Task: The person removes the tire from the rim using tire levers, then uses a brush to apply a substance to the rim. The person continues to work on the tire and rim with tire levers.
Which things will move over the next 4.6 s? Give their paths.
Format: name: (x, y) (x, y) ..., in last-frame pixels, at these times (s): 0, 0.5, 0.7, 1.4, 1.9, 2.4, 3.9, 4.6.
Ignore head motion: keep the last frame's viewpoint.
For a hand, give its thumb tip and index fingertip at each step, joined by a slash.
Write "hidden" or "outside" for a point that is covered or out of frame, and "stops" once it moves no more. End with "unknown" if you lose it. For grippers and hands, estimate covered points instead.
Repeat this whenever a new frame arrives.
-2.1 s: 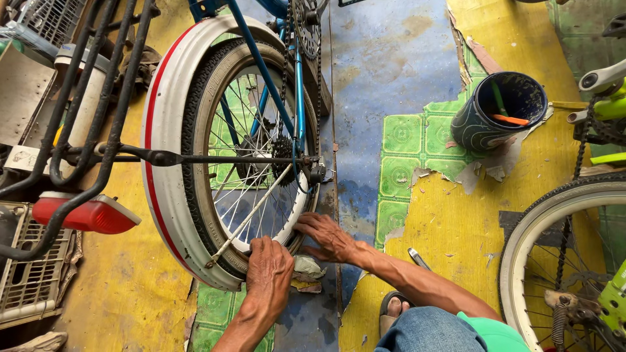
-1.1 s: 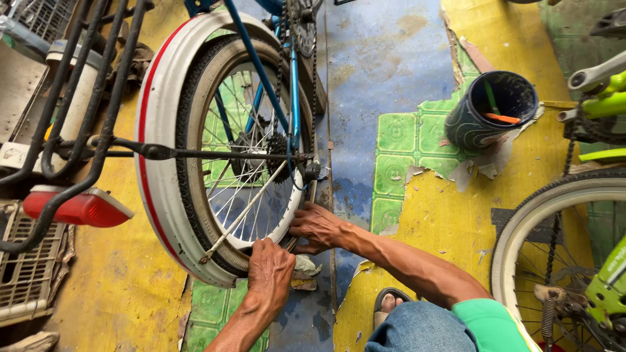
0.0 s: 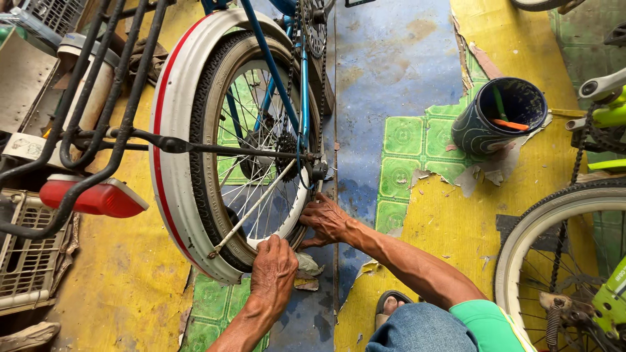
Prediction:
left hand: (281, 261)/(277, 252) (285, 258)/(277, 248) (283, 261)/(279, 257) (279, 259)/(272, 259) (288, 260)/(280, 257) (290, 259)/(282, 261) (290, 258)/(286, 255) (299, 259)/(291, 253)
right hand: (302, 248)/(307, 225) (297, 261)/(293, 237) (300, 246)/(297, 226) (296, 253)/(294, 230) (308, 243)/(307, 235) (304, 241)/(299, 220) (302, 244)/(299, 224) (306, 251)/(293, 239)

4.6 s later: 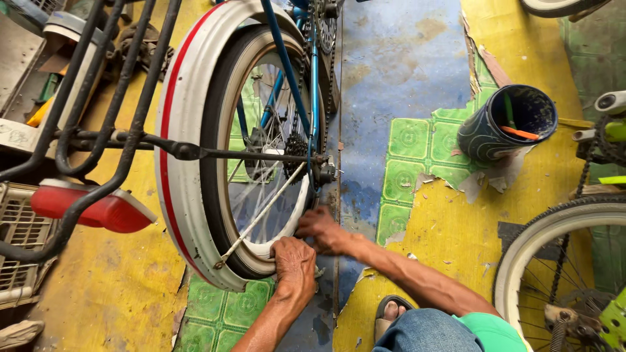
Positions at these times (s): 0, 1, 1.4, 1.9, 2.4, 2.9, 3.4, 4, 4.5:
right hand: (306, 251)/(293, 239) (309, 240)/(301, 227) (294, 272)/(289, 246) (310, 245)/(303, 224) (299, 260)/(291, 238) (296, 264)/(286, 243) (298, 273)/(292, 253) (314, 217)/(308, 205) (312, 225)/(311, 220)

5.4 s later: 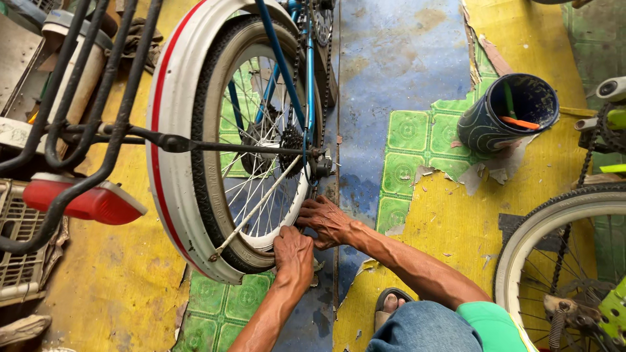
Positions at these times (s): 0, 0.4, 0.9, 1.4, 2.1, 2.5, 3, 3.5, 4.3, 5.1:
right hand: (311, 239)/(298, 225) (315, 233)/(302, 216) (308, 223)/(305, 201) (311, 224)/(303, 207) (309, 238)/(302, 220) (309, 236)/(303, 209) (309, 245)/(300, 220) (306, 238)/(303, 213) (306, 246)/(307, 209) (315, 235)/(303, 214)

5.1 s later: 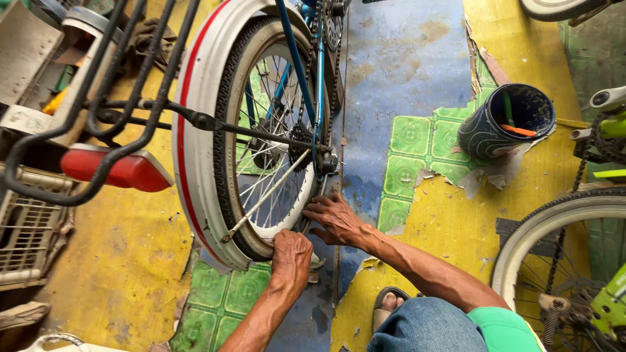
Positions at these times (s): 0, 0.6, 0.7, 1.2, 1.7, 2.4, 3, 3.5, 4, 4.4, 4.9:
left hand: (297, 248)/(293, 248) (291, 254)/(292, 251) (290, 257)/(290, 251) (317, 261)/(303, 256) (300, 253)/(295, 243) (299, 249)/(290, 241) (310, 246)/(300, 232) (305, 247)/(300, 244) (309, 244)/(304, 241) (307, 246)/(299, 239) (308, 249)/(301, 243)
right hand: (317, 234)/(306, 212) (313, 244)/(307, 217) (315, 244)/(303, 215) (321, 250)/(300, 229) (318, 245)/(300, 229) (314, 235)/(308, 213) (313, 259)/(299, 228) (318, 231)/(308, 209) (314, 244)/(303, 217) (319, 230)/(309, 209) (320, 230)/(310, 213)

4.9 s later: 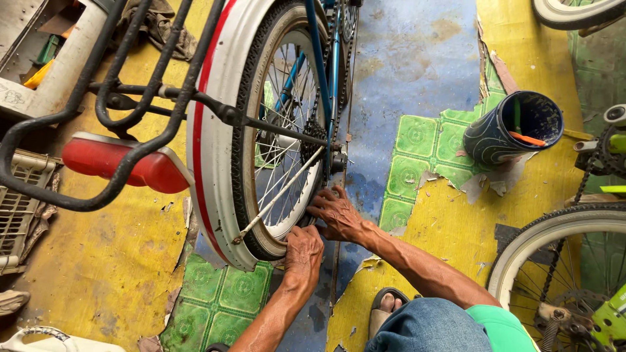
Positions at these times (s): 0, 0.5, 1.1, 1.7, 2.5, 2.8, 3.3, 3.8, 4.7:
bicycle rear wheel with white rim and tire: (282, 132) (281, 129) (282, 132) (285, 137) (281, 130) (280, 132) (247, 136) (251, 133) (279, 136)
dark metal tire lever: hidden hidden hidden hidden hidden hidden hidden (443, 279) (437, 250)
left hand: (305, 245)/(298, 239) (312, 238)/(303, 225) (303, 240)/(297, 239) (310, 242)/(307, 246) (307, 236)/(300, 228) (309, 235)/(302, 228) (310, 225)/(307, 221) (310, 231)/(308, 219) (291, 235)/(275, 228)
right hand: (318, 226)/(309, 209) (308, 249)/(302, 223) (317, 225)/(308, 201) (320, 225)/(310, 210) (308, 245)/(308, 214) (307, 243)/(302, 224) (442, 272)/(445, 269) (439, 288)/(442, 280) (323, 229)/(316, 210)

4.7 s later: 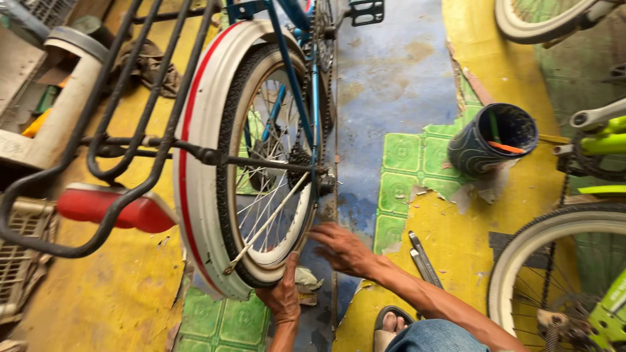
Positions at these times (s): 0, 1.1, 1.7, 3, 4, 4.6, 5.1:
dark blue patterned cup: (493, 139) (493, 139) (495, 137) (450, 155) stops
green-handled brush: (494, 127) (494, 127) (494, 127) (447, 142) (370, 207) (319, 257) (320, 250)
left hand: (287, 263)/(271, 257) (273, 277)/(261, 260) (264, 274)/(267, 265) (290, 275)/(273, 266) (298, 265)/(286, 258) (282, 275)/(260, 262) (276, 264)/(278, 271)
right hand: (317, 254)/(310, 236) (281, 267)/(279, 242) (473, 151)/(501, 132) (452, 130)/(446, 145) (364, 212)/(361, 204) (317, 262)/(309, 257) (318, 247)/(313, 244)

